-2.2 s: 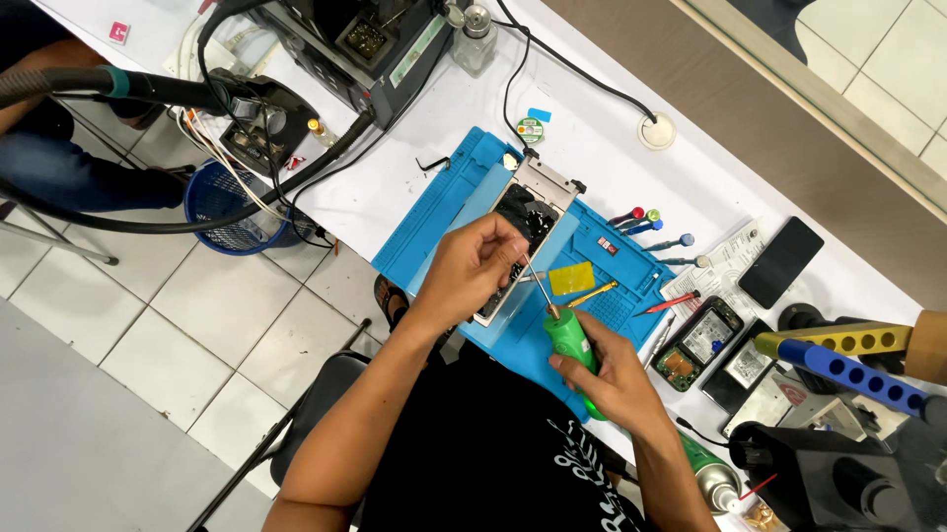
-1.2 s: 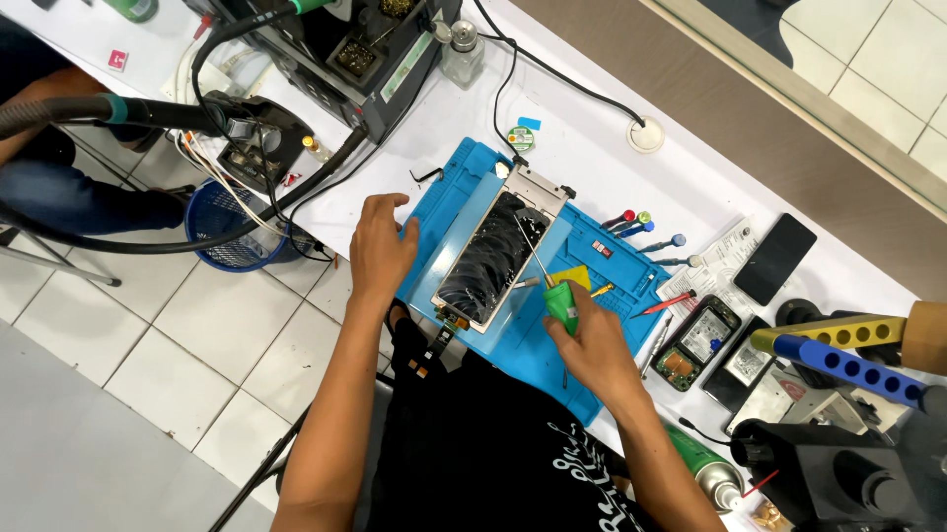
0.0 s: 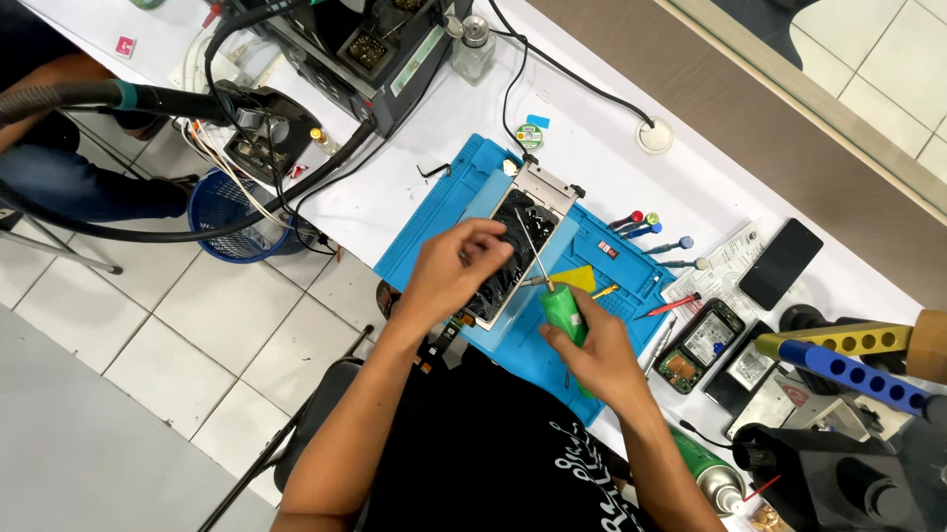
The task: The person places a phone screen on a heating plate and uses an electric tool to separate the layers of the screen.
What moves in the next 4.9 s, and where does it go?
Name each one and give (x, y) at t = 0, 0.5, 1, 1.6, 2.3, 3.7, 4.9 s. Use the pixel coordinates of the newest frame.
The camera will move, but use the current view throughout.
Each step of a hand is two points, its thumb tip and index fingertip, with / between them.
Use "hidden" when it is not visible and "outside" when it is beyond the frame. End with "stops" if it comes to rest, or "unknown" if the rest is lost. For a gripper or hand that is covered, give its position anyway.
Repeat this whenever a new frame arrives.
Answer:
green electric glue remover tool with metal rod: (565, 319) (556, 333) (566, 317) (570, 308) (545, 335) (579, 316) (567, 322)
left hand: (504, 249)/(504, 233) (412, 193)/(425, 210) (432, 208)/(429, 192) (444, 219)/(448, 203) (494, 232)/(495, 241) (436, 209)/(434, 196) (423, 203)/(407, 180)
right hand: (545, 325)/(559, 287) (536, 343)/(539, 302) (544, 319)/(559, 291) (548, 313)/(566, 285) (531, 347)/(529, 303) (561, 320)/(572, 294) (549, 325)/(560, 299)

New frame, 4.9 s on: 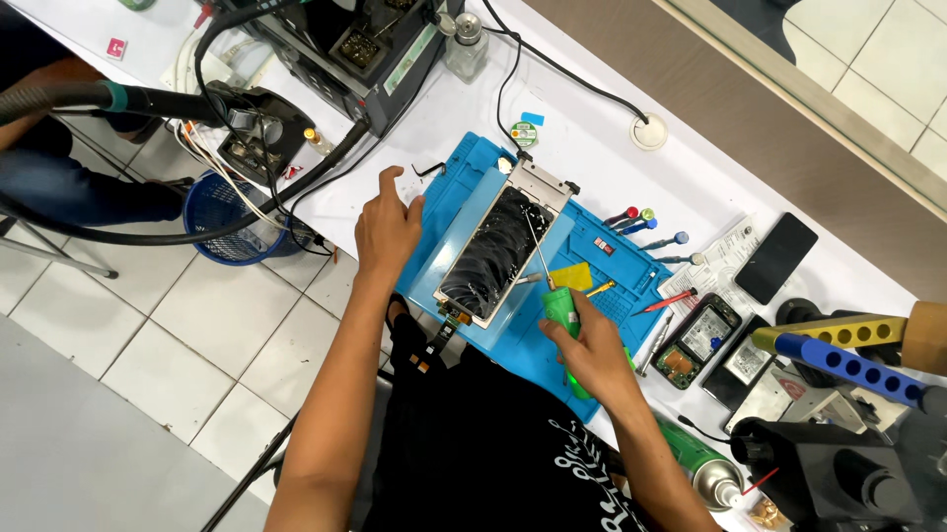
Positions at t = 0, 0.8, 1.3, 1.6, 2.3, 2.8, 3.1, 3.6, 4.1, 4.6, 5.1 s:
left hand: (417, 202)/(401, 179) (436, 207)/(437, 187) (488, 212)/(494, 224) (465, 201)/(461, 241) (399, 191)/(381, 166) (502, 229)/(502, 209) (513, 226)/(516, 231) (420, 182)/(422, 205) (400, 203)/(389, 183) (404, 205)/(394, 183) (402, 202)/(396, 180)
right hand: (546, 321)/(556, 295) (556, 324)/(567, 293) (533, 343)/(533, 306) (549, 327)/(562, 301) (556, 320)/(569, 295) (549, 327)/(555, 299) (539, 339)/(540, 304) (550, 319)/(561, 291) stops

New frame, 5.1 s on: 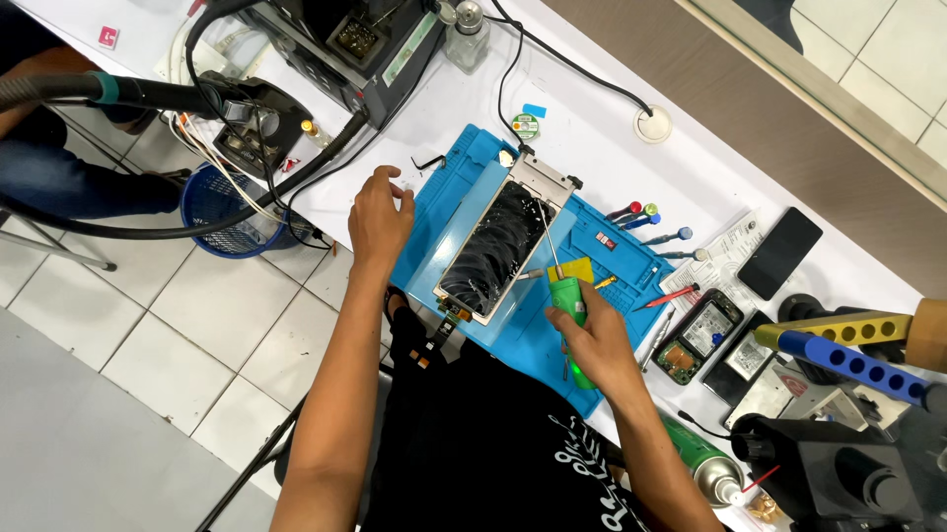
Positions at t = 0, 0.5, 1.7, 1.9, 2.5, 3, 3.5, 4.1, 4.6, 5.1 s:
green electric glue remover tool with metal rod: (570, 307) (574, 307) (564, 309) (567, 308) (571, 311) (573, 310) (554, 326) (572, 325) stops
left hand: (403, 196)/(397, 173) (468, 199)/(464, 174) (415, 182)/(412, 210) (413, 187)/(410, 209) (415, 194)/(416, 203) (413, 200)/(418, 197) (512, 221)/(518, 222) (552, 373)/(552, 315) (564, 376)/(553, 305) (566, 375)/(554, 307)
right hand: (551, 311)/(564, 290) (555, 312)/(567, 288) (547, 311)/(557, 289) (551, 309)/(562, 287) (555, 313)/(565, 293) (557, 312)/(567, 293) (533, 335)/(534, 299) (551, 322)/(553, 315) (560, 317)/(560, 309) (561, 318)/(563, 311)

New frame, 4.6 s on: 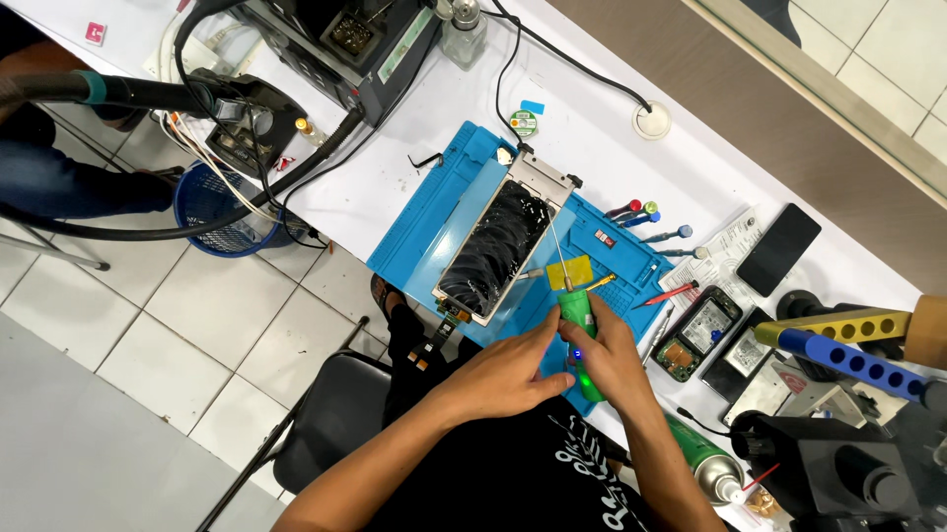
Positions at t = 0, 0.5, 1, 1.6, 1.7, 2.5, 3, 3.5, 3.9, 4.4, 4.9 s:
green electric glue remover tool with metal rod: (579, 319) (579, 321) (582, 320) (576, 346) (578, 347) (571, 313) (574, 311) (577, 314) (577, 315) stops
left hand: (567, 379)/(554, 306) (569, 377)/(555, 307) (572, 378)/(558, 308) (533, 232)/(533, 239) (491, 204)/(496, 209) (405, 200)/(395, 188) (407, 204)/(396, 189) (407, 200)/(398, 186) (407, 194)/(398, 178) (406, 189)/(397, 173) (526, 244)/(531, 222)
right hand: (561, 318)/(561, 309) (562, 318)/(564, 311) (565, 318)/(566, 308) (557, 363)/(551, 317) (561, 365)/(554, 323) (553, 314)/(557, 296) (558, 311)/(564, 294) (557, 314)/(568, 295) (558, 315)/(566, 298) (560, 316)/(569, 301) (555, 333)/(558, 298)

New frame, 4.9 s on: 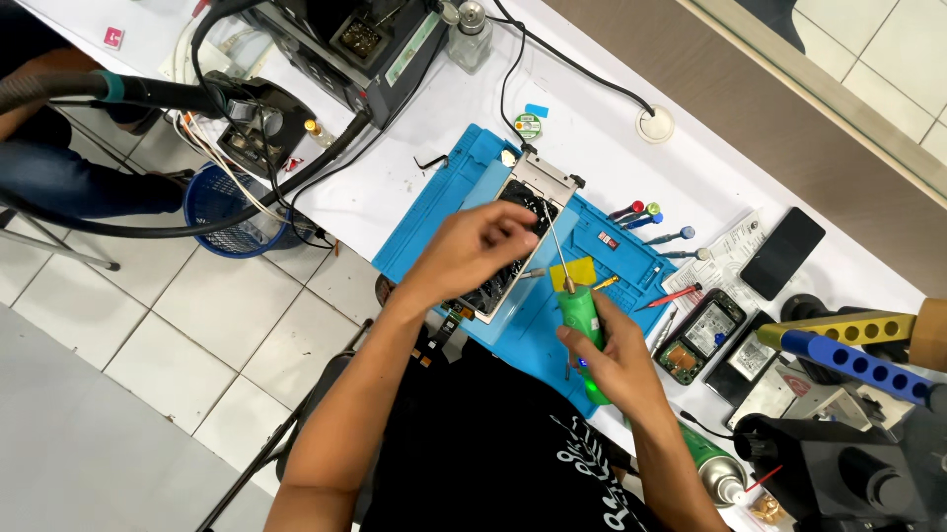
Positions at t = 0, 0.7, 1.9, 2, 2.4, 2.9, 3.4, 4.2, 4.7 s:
left hand: (529, 241)/(534, 220) (401, 181)/(400, 203) (410, 193)/(399, 177) (411, 193)/(400, 178) (411, 196)/(400, 180) (414, 195)/(402, 178) (411, 195)/(402, 178) (554, 374)/(553, 306) (556, 372)/(549, 308)
right hand: (557, 330)/(561, 296) (563, 318)/(569, 309) (566, 315)/(576, 296) (560, 316)/(569, 296) (564, 311)/(573, 291) (565, 317)/(573, 304) (569, 317)/(579, 302) (549, 300)/(546, 313) (547, 302)/(545, 315)

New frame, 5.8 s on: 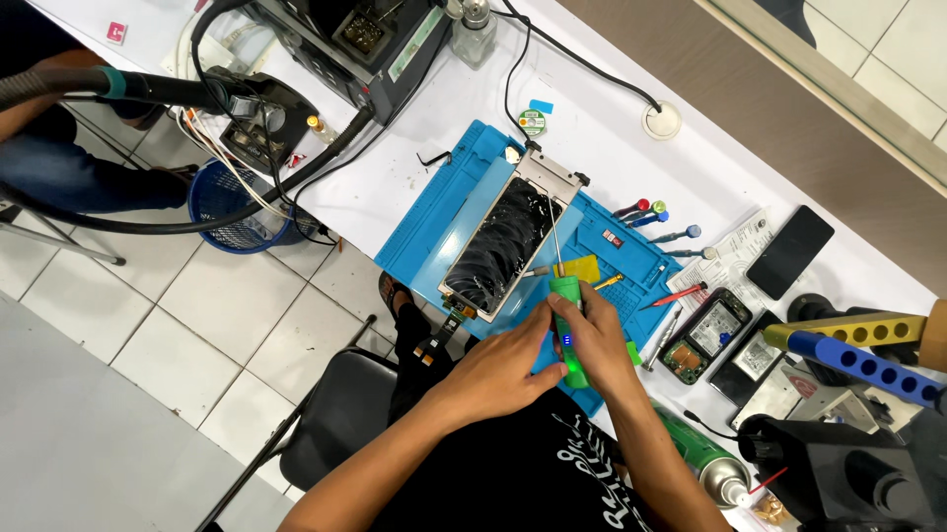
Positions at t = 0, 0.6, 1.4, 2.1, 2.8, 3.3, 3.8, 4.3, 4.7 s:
green electric glue remover tool with metal rod: (567, 307) (564, 308) (560, 311) (557, 327) (562, 347) (566, 345) (569, 338) (572, 325) (570, 351)
left hand: (569, 367)/(554, 299) (568, 366)/(550, 301) (565, 371)/(546, 308) (567, 389)/(553, 321) (571, 412)/(558, 342) (572, 408)/(562, 339) (581, 402)/(556, 333) (581, 380)/(557, 318) (529, 280)/(525, 258)
right hand: (551, 294)/(548, 307) (548, 296)/(549, 310) (548, 301)/(551, 314) (539, 317)/(545, 336) (546, 337)/(555, 357) (549, 332)/(554, 351) (555, 324)/(558, 338) (559, 308)/(561, 323) (550, 355)/(543, 340)

